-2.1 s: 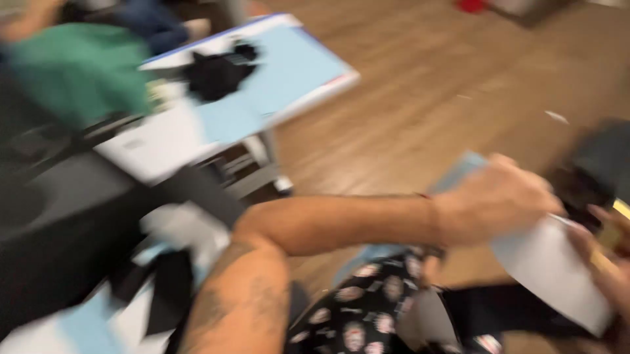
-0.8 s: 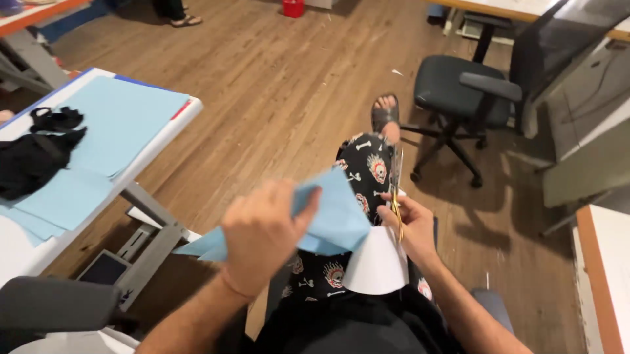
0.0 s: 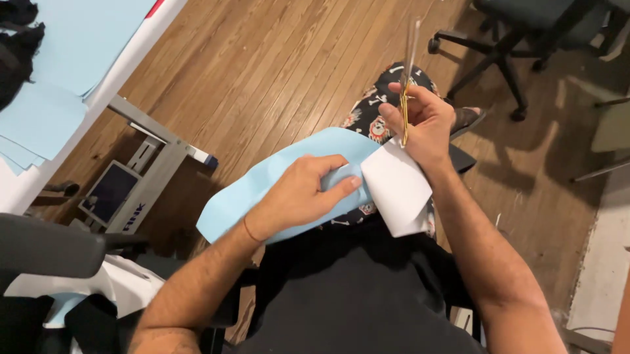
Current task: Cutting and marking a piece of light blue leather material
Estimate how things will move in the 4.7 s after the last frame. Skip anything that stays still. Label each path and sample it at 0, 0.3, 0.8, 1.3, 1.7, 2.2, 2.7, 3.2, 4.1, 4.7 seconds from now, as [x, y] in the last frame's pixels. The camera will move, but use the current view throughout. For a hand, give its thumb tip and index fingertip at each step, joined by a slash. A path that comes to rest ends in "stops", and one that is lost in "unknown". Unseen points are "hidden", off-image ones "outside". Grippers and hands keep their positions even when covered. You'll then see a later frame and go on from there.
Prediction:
light blue leather piece with sewn white and black panels: [330, 167] [327, 168] [343, 177] [337, 172] [330, 171] [331, 176] [331, 174] [327, 178] [285, 219] [330, 132]
gold-handled scissors: [406, 90] [490, 168] [422, 252] [405, 229] [413, 222] [412, 236] [410, 237] [421, 227] [446, 88] [427, 64]
left hand: [357, 189]/[349, 184] [379, 191]/[379, 189] [391, 198]/[394, 199] [389, 191]/[388, 191] [383, 189]/[382, 188] [394, 185]/[388, 197] [394, 186]/[395, 183] [391, 194]/[392, 190] [369, 133]/[365, 149] [364, 124]/[364, 122]
right hand: [384, 108]/[395, 86] [474, 197]/[456, 186] [418, 286]/[408, 264] [390, 265]/[392, 244] [405, 249]/[392, 238] [398, 263]/[395, 255] [397, 269]/[395, 255] [412, 248]/[403, 235] [410, 110]/[414, 105] [401, 78]/[420, 69]

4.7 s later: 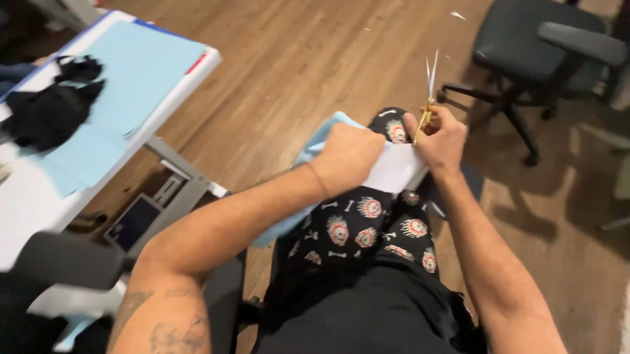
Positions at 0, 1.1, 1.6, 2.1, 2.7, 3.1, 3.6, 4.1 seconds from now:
light blue leather piece with sewn white and black panels: [340, 162] [362, 147] [359, 147] [360, 149] [359, 150] [357, 146] [361, 142] [348, 138]
gold-handled scissors: [428, 103] [397, 166] [392, 169] [390, 174] [429, 160] [416, 149] [413, 147] [397, 144]
left hand: [370, 155]/[371, 153] [387, 121]/[381, 127] [386, 122]/[378, 127] [387, 123]/[380, 129] [386, 125]/[378, 128] [379, 120]/[377, 123] [378, 118]/[376, 122] [361, 116]/[358, 117]
right hand: [405, 116]/[423, 108] [399, 170]/[380, 191] [392, 176]/[374, 191] [392, 180]/[374, 194] [454, 157]/[403, 184] [419, 149]/[404, 177] [408, 148]/[397, 169] [395, 146]/[383, 167]

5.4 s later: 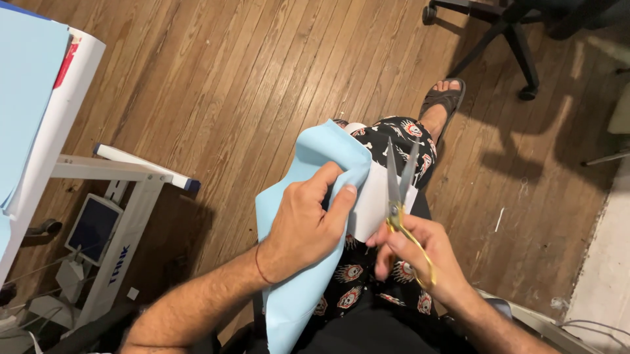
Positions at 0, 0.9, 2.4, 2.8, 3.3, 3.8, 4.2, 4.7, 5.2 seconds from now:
light blue leather piece with sewn white and black panels: [320, 202] [338, 170] [335, 177] [337, 176] [336, 175] [338, 175] [338, 173] [342, 164] [342, 164]
gold-handled scissors: [397, 211] [422, 189] [394, 241] [385, 233] [379, 234] [373, 237] [389, 213] [395, 233] [376, 229]
left hand: [350, 188]/[337, 199] [339, 184]/[351, 159] [367, 171]/[336, 156] [370, 171]/[331, 163] [371, 172]/[338, 159] [377, 174]/[337, 160] [375, 176]/[332, 164] [386, 172]/[329, 161] [379, 173]/[321, 165]
right hand: [387, 239]/[376, 248] [420, 215]/[389, 206] [391, 257]/[382, 270] [377, 254]/[374, 267] [370, 258]/[372, 268] [360, 258]/[361, 267] [370, 235]/[370, 244] [392, 254]/[386, 271] [364, 250]/[366, 262]

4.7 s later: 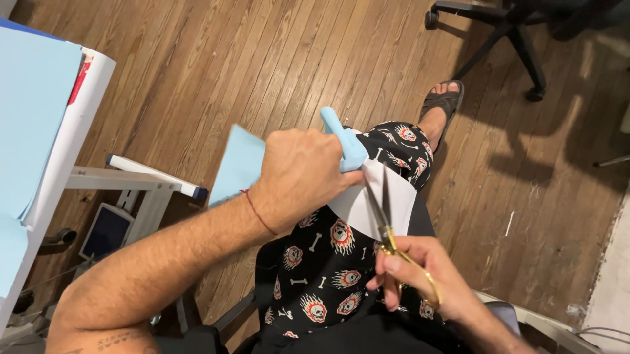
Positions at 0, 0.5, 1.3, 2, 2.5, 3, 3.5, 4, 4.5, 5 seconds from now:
light blue leather piece with sewn white and black panels: [335, 169] [335, 169] [334, 167] [335, 165] [333, 166] [299, 193] [288, 253] [312, 221] [360, 206] [420, 213]
gold-handled scissors: [388, 236] [371, 232] [383, 231] [376, 224] [431, 182] [433, 170] [453, 159] [441, 137] [465, 276] [596, 283]
left hand: [378, 175]/[322, 166] [372, 176]/[315, 170] [370, 180]/[308, 171] [371, 177]/[311, 168] [357, 176]/[344, 165] [340, 179]/[345, 189] [360, 246]/[360, 196] [341, 186]/[334, 165] [366, 194]/[361, 176] [502, 261]/[527, 210]
right hand: [384, 258]/[380, 274] [359, 254]/[361, 266] [375, 253]/[383, 267] [364, 248]/[374, 258] [407, 221]/[392, 174] [385, 187]/[402, 152] [414, 178]/[416, 160] [413, 140]/[422, 126] [437, 328]/[434, 291] [492, 268]/[529, 263]

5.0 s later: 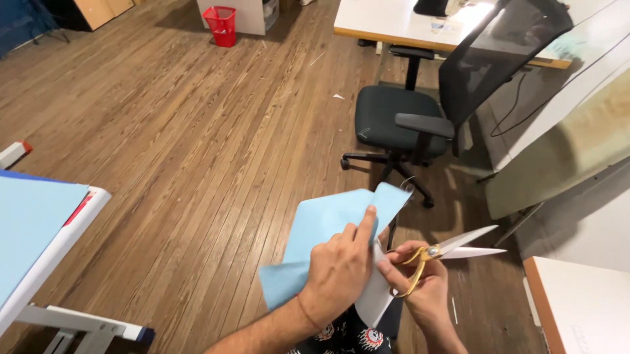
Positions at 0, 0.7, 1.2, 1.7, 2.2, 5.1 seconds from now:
light blue leather piece with sewn white and black panels: [330, 231] [358, 264] [343, 272] [356, 247] [338, 248] hidden
gold-handled scissors: [431, 253] [424, 272] [378, 268] [379, 243] [375, 234] outside
left hand: [373, 241]/[371, 208] [366, 235]/[354, 221] [347, 242]/[351, 225] [360, 247]/[369, 229] [335, 245]/[342, 242] outside
right hand: [383, 264]/[399, 253] [411, 283]/[414, 267] [391, 269]/[390, 253] [385, 238]/[388, 228] [362, 227]/[368, 213] unknown

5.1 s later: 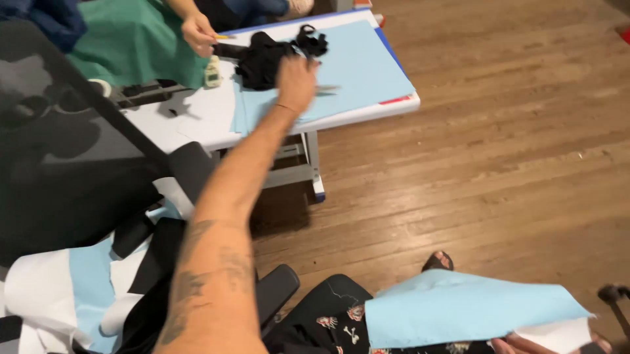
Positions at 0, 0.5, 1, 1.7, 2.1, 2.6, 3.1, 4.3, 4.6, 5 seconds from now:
light blue leather piece with sewn white and black panels: hidden [473, 316] [492, 323] [492, 323] [492, 323] [492, 331] [487, 328] [513, 322] [517, 337] [518, 322]
gold-handled scissors: [313, 90] [333, 98] stops
yellow-handled seam ripper: [222, 37] hidden hidden hidden hidden outside outside outside outside outside
left hand: [310, 77]/[310, 63] [228, 199]/[221, 192] outside outside outside outside/[535, 344] [519, 333]/[537, 330] [540, 330]/[544, 330] [548, 325]/[559, 333] [493, 290]/[509, 292]

